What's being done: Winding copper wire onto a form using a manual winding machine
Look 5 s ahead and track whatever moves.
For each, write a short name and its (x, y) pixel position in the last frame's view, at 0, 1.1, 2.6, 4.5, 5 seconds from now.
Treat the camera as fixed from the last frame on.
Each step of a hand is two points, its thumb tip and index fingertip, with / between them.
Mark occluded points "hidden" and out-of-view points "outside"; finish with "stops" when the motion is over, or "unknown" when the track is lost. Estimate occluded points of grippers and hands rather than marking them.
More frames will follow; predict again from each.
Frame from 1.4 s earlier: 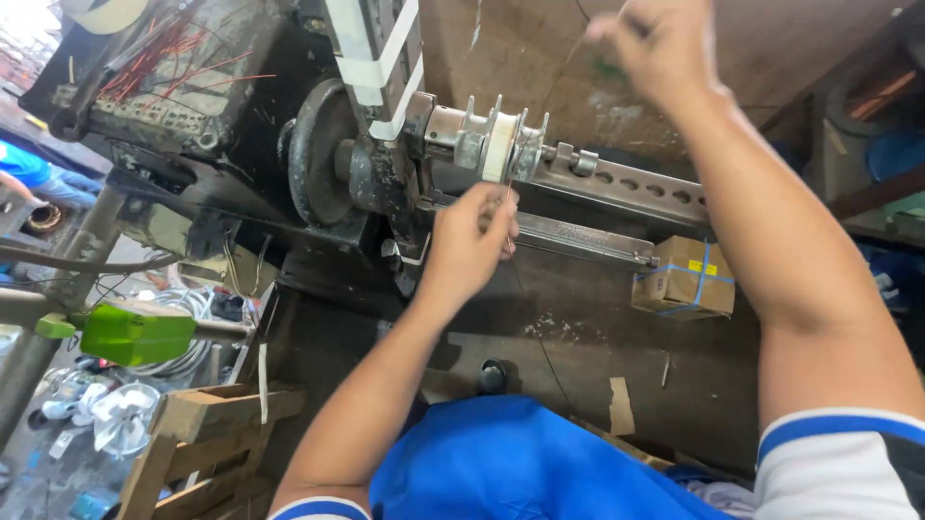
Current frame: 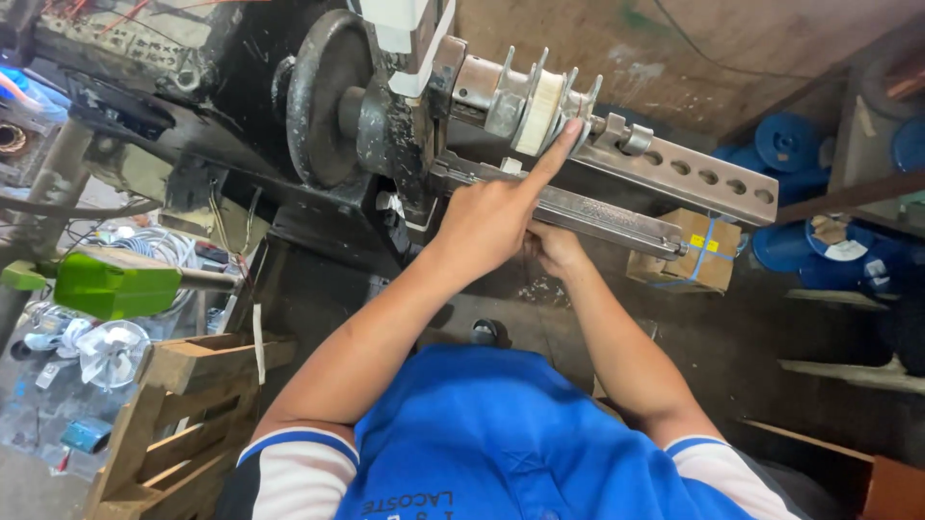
copper wire: (590, 127) (584, 116) (613, 136) hidden hidden
left hand: (531, 206)/(573, 134) (517, 206)/(556, 133) (587, 172)/(625, 106) (342, 352)/(343, 332) (258, 311)/(251, 293)
right hand: (520, 216)/(519, 227) (711, 220)/(709, 220) (646, 114)/(649, 122) outside outside

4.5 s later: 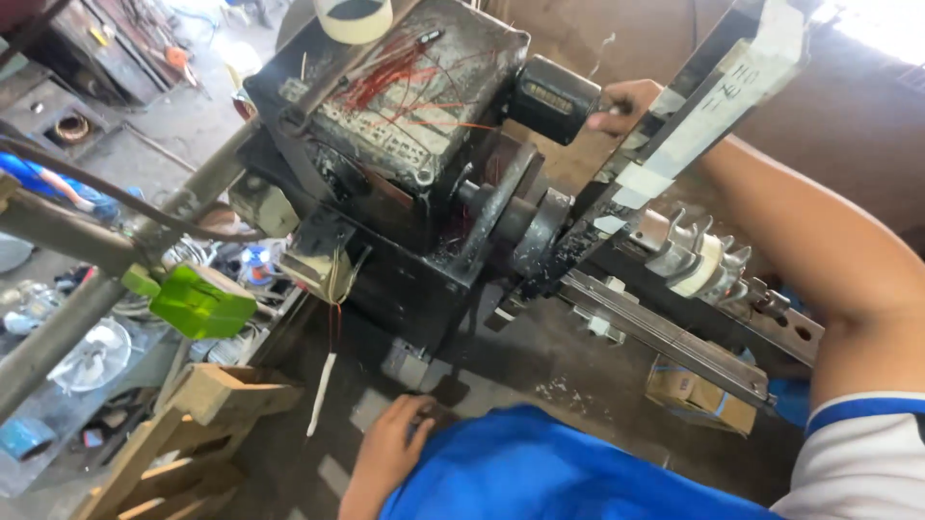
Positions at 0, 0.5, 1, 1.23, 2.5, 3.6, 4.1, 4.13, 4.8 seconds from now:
copper wire: hidden hidden hidden hidden (604, 414) (603, 400) (632, 388) stops
left hand: (429, 427)/(432, 406) (351, 365)/(348, 345) (329, 281)/(318, 295) (316, 272)/(313, 288) (540, 480)/(549, 463) outside outside outside outside
right hand: (584, 121)/(594, 127) (594, 112)/(620, 129) (593, 128)/(608, 123) (597, 109)/(610, 123) (655, 353)/(654, 335) (577, 447)/(582, 423) (598, 448)/(599, 425) (597, 445)/(600, 424) (595, 460)/(597, 436)

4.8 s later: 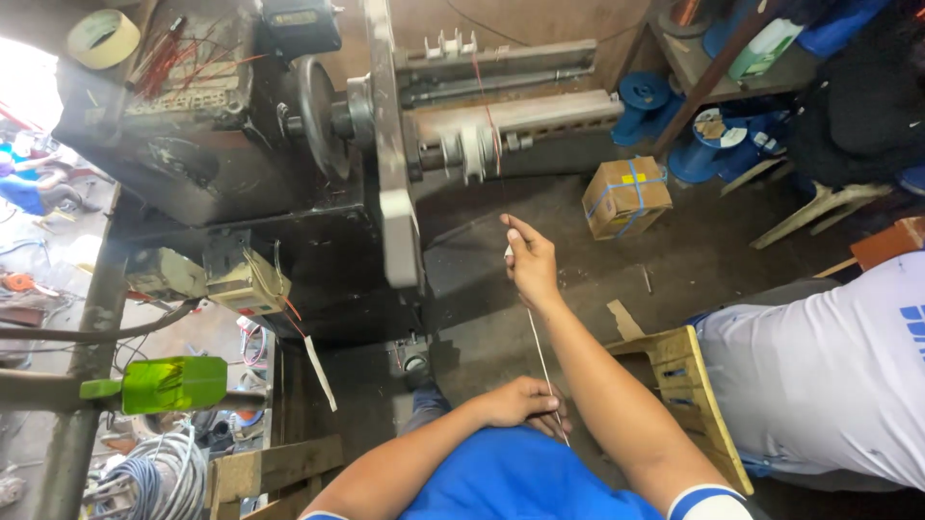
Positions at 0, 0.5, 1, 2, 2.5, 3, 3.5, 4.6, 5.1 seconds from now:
copper wire: (499, 166) (503, 220) (501, 203) (489, 198) (481, 146) (481, 126) (486, 128) (480, 106) (480, 107)
thin white wire sleeve: (541, 358) (524, 377) (531, 371) (510, 359) (516, 362) (522, 351) (525, 349) (510, 317) (515, 316)
left hand: (559, 403)/(561, 416) (533, 387)/(540, 383) (541, 380)/(547, 381) (523, 370)/(523, 376) (525, 365)/(529, 369) (526, 351)/(529, 357) (527, 347)/(531, 356) (521, 317)/(524, 323) (522, 312)/(525, 316)
right hand: (510, 231)/(502, 217) (512, 281)/(504, 266) (510, 276)/(500, 276) (498, 279)/(490, 277) (503, 271)/(496, 266) (500, 257)/(493, 252) (503, 254)/(496, 247) (495, 213)/(489, 211) (493, 206)/(487, 204)

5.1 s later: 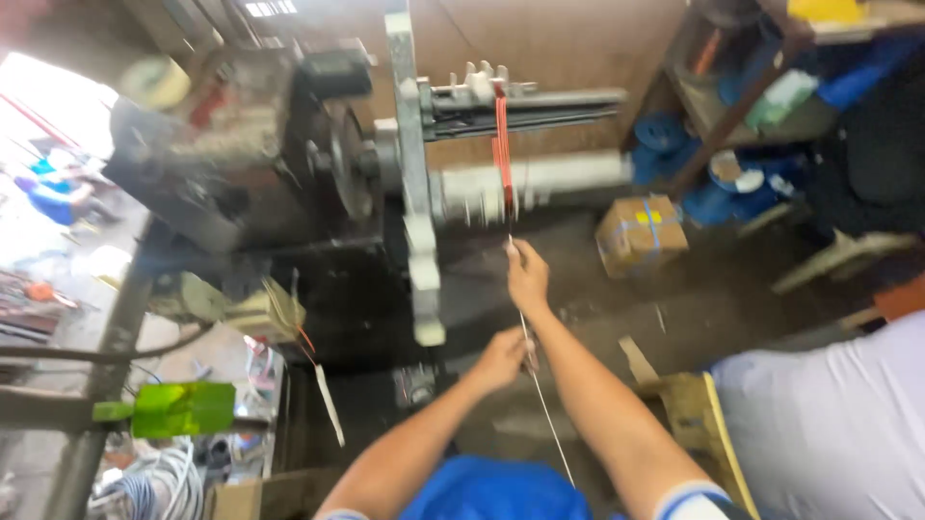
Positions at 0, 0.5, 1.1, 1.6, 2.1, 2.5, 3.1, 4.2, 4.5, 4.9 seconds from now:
copper wire: (504, 159) (512, 175) (504, 147) (510, 170) (515, 180) (507, 153) (505, 158) (515, 136) (507, 149) (513, 159)
thin white wire sleeve: (532, 364) (546, 387) (533, 360) (538, 372) (545, 386) (540, 363) (534, 370) (533, 373) (534, 358) (534, 369)
left hand: (539, 360)/(542, 364) (538, 359)/(543, 367) (537, 363)/(542, 370) (532, 363)/(540, 360) (537, 358)/(543, 365) (544, 356)/(549, 358) (538, 353)/(543, 351) (541, 365)/(544, 368) (542, 367)/(547, 374) (541, 384)/(549, 383)
right hand: (514, 253)/(507, 251) (515, 252)/(510, 249) (512, 259)/(507, 255) (512, 253)/(504, 249) (516, 248)/(511, 244) (517, 250)/(509, 248) (514, 246)/(506, 244) (519, 260)/(512, 257) (520, 260)/(513, 258) (520, 275)/(514, 274)

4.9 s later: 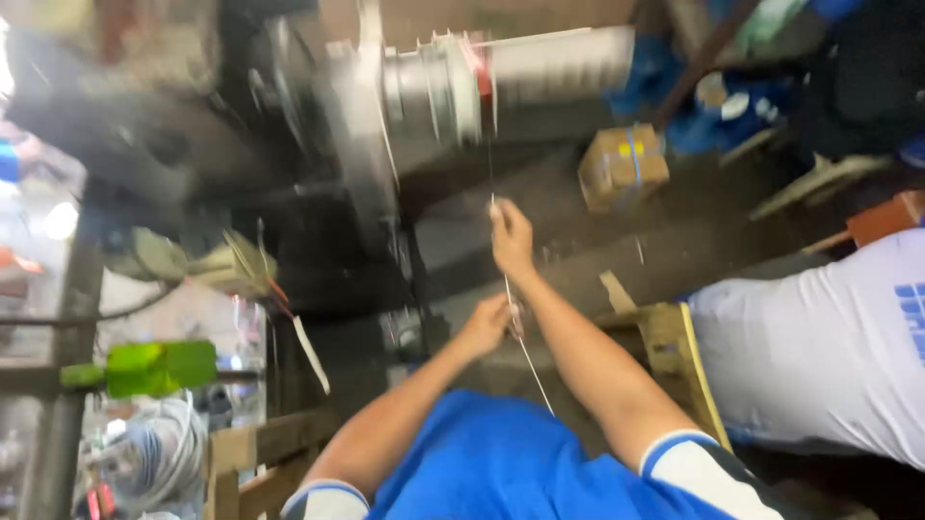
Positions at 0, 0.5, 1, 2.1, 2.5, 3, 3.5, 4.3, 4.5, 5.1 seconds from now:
copper wire: (486, 84) (479, 62) (484, 74) (485, 77) (484, 82) (486, 63) (483, 93) (476, 73) (487, 77) (475, 76)
left hand: (520, 324)/(528, 323) (521, 320)/(526, 327) (522, 327)/(529, 326) (515, 310)/(518, 316) (511, 307)/(517, 313) (512, 307)/(520, 310) (520, 306)/(528, 307) (526, 304)/(531, 309) (526, 307)/(532, 314) (523, 300)/(531, 301)
right hand: (497, 215)/(490, 215) (494, 216)/(487, 217) (497, 223)/(489, 222) (495, 213)/(486, 212) (494, 210)/(485, 209) (494, 206)/(485, 207) (496, 204)/(489, 202) (497, 196)/(488, 196) stops

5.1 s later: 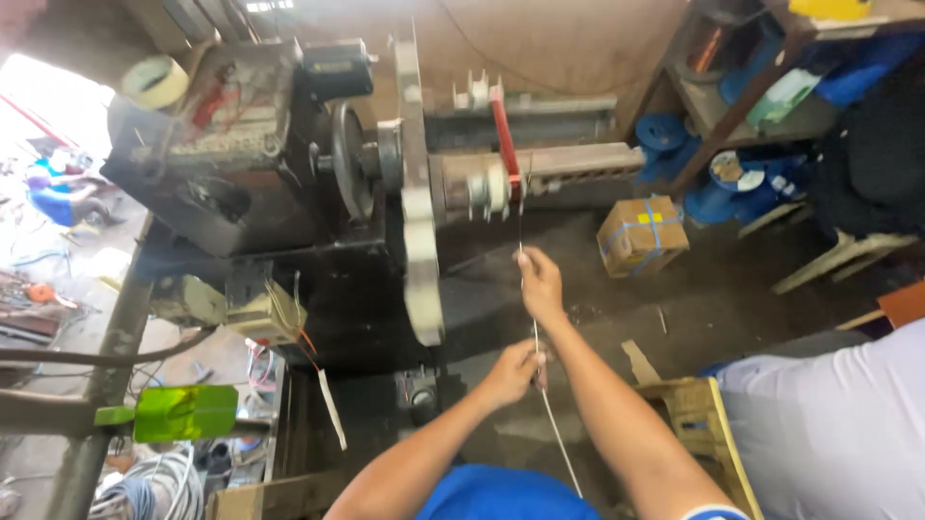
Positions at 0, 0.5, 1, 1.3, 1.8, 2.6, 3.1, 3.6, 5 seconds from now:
copper wire: (507, 144) (508, 140) (511, 145) (509, 146) (503, 141) (511, 143) (511, 132) (508, 143) (505, 117)
thin white wire sleeve: (541, 370) (545, 364) (539, 367) (544, 369) (540, 362) (544, 359) (544, 384) (539, 343) (509, 211)
left hand: (546, 354)/(554, 355) (551, 353)/(556, 354) (542, 349)/(549, 347) (546, 347)/(554, 346) (544, 337)/(554, 336) (458, 315)/(460, 305) (523, 206)/(532, 207) (517, 210)/(528, 215) (501, 134)/(513, 134)
right hand: (523, 252)/(514, 253) (523, 246)/(514, 245) (520, 251)/(512, 250) (520, 247)/(511, 246) (519, 233)/(509, 231) (530, 248)/(520, 244) (530, 284)/(522, 281) (521, 257)/(515, 253) (550, 499)/(543, 480)

